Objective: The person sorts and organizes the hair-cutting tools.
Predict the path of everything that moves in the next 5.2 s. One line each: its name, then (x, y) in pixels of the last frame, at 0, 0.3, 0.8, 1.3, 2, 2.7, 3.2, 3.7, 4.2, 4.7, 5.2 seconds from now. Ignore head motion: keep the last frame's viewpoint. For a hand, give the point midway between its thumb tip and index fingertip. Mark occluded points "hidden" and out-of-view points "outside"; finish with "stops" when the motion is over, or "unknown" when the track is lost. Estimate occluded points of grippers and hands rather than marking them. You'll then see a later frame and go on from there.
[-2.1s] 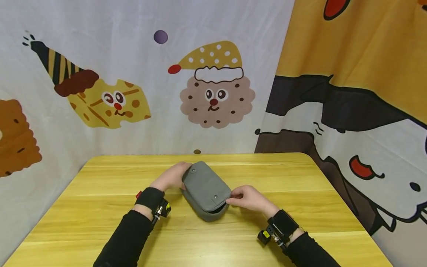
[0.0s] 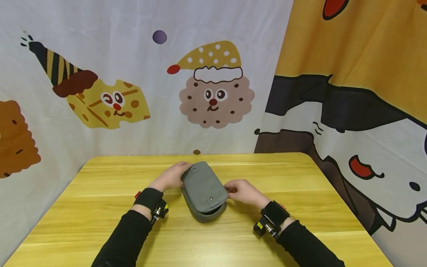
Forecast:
left hand: (189, 175) (189, 175) (188, 175) (188, 175) (188, 178) (185, 186) (187, 191) (199, 186) (201, 188) stops
right hand: (225, 194) (226, 195) (229, 196) (232, 193) (235, 186) (233, 181) (232, 179) (232, 179) (231, 179) (233, 179) (237, 181)

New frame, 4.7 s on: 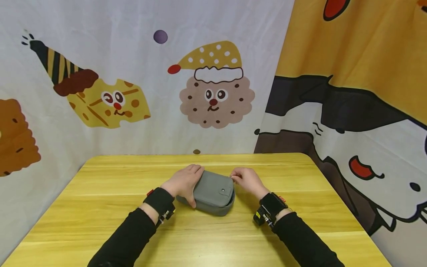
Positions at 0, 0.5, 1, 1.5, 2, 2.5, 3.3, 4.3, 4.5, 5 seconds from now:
right hand: (233, 179) (236, 181) (238, 183) (240, 186) (242, 190) (242, 192) (239, 200) (237, 211) stops

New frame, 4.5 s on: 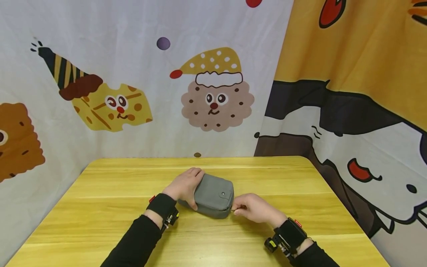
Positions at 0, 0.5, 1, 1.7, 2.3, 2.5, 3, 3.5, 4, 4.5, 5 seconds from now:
gray zippered pouch: (207, 194) (208, 194) (207, 190) (204, 186) stops
left hand: (203, 191) (203, 191) (202, 189) (201, 188) (202, 189) (202, 189) (196, 187) (194, 190) stops
right hand: (236, 215) (236, 214) (237, 204) (235, 188) (233, 181) (233, 181) (233, 181) (234, 180) (235, 181) (236, 182) (237, 185)

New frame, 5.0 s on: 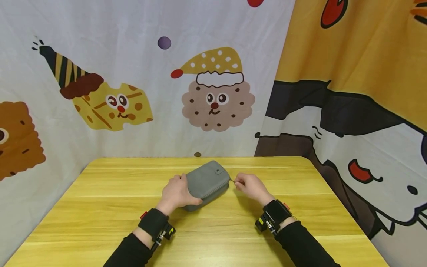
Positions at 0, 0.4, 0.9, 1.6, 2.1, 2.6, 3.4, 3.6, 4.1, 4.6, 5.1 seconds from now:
right hand: (237, 185) (236, 186) (236, 188) (233, 191) (229, 193) (224, 197) (217, 203) (214, 205) (213, 206) (211, 207) (209, 208)

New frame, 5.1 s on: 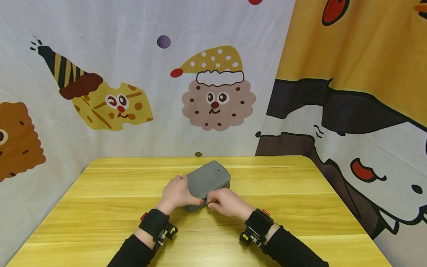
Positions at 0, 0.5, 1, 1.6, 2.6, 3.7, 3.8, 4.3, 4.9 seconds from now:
gray zippered pouch: (204, 185) (204, 185) (207, 187) (213, 193) (214, 193) (219, 189) stops
left hand: (195, 190) (194, 189) (200, 191) (207, 192) (208, 192) (201, 191) (201, 191) (205, 194) (205, 203)
right hand: (210, 208) (210, 206) (213, 191) (216, 191) (217, 191) (219, 186) stops

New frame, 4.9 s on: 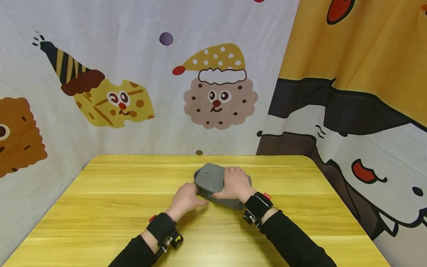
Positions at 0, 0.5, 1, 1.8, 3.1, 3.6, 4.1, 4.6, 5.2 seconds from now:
left hand: (205, 201) (204, 204) (201, 201) (201, 194) (197, 193) (192, 189) (189, 190) stops

